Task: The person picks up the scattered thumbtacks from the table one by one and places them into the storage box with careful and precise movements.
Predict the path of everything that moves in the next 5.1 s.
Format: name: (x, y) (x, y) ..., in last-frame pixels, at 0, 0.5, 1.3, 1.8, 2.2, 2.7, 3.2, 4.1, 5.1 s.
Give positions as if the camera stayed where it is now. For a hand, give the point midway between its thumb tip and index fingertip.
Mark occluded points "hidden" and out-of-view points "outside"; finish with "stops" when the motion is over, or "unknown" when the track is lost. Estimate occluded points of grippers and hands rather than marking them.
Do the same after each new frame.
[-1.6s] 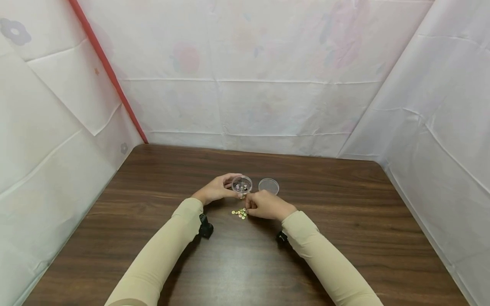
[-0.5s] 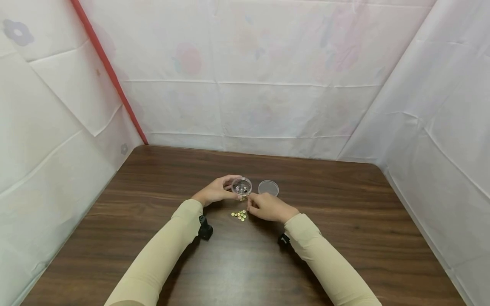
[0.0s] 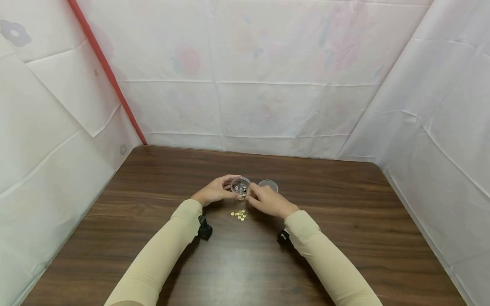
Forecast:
gold thumbtack: (247, 197) (245, 188) (241, 187) hidden hidden hidden hidden hidden hidden
right hand: (240, 199) (239, 189) (235, 188) (234, 186) (235, 189) (238, 195) (238, 208) stops

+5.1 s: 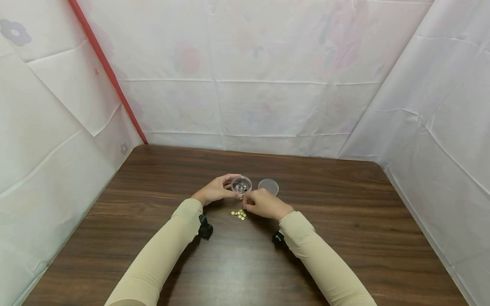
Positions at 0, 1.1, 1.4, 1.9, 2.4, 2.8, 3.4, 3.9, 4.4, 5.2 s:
gold thumbtack: (244, 208) (246, 188) (245, 187) (243, 186) (242, 185) hidden hidden hidden hidden hidden
right hand: (238, 207) (239, 188) (238, 187) (237, 187) (236, 187) (237, 185) (240, 190) (237, 206) (238, 214) (239, 210)

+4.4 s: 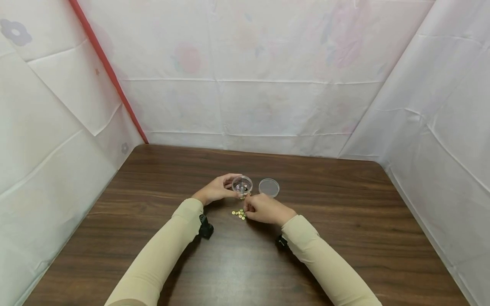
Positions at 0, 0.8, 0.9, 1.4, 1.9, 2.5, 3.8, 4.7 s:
gold thumbtack: (246, 214) (246, 211) (247, 211) (247, 206) (248, 191) (246, 184) hidden hidden
right hand: (240, 214) (240, 210) (240, 208) (240, 205) (241, 190) (240, 184) (238, 186) (236, 205)

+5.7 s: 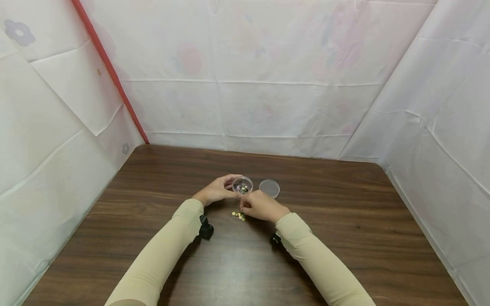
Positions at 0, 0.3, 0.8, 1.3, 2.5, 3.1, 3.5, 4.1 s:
gold thumbtack: (241, 211) (242, 206) (248, 201) (248, 189) (244, 186) hidden hidden hidden
right hand: (235, 211) (236, 205) (242, 200) (242, 189) (238, 186) (241, 192) (238, 208) (237, 215)

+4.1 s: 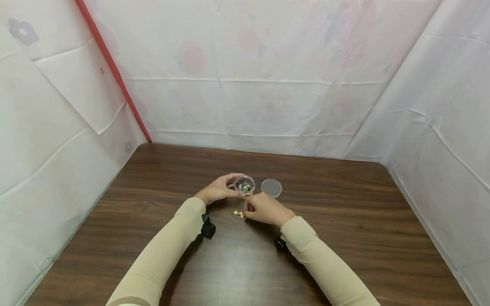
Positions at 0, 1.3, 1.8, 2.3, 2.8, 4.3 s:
gold thumbtack: (245, 213) (246, 214) (247, 211) (248, 193) (248, 187) hidden
right hand: (239, 214) (239, 214) (240, 211) (241, 194) (241, 189) (239, 205)

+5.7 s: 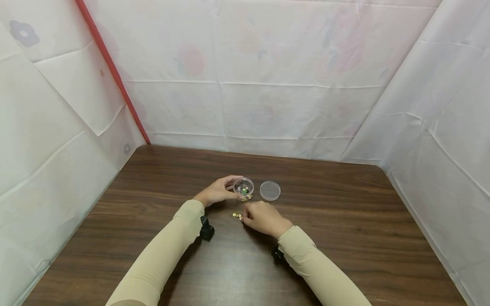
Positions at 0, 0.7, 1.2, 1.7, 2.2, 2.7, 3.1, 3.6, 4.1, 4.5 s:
gold thumbtack: (243, 220) (245, 216) (246, 197) (245, 188) (244, 185) hidden hidden hidden hidden hidden
right hand: (238, 219) (240, 216) (239, 199) (239, 188) (238, 187) (241, 192) (236, 208) (234, 220) stops

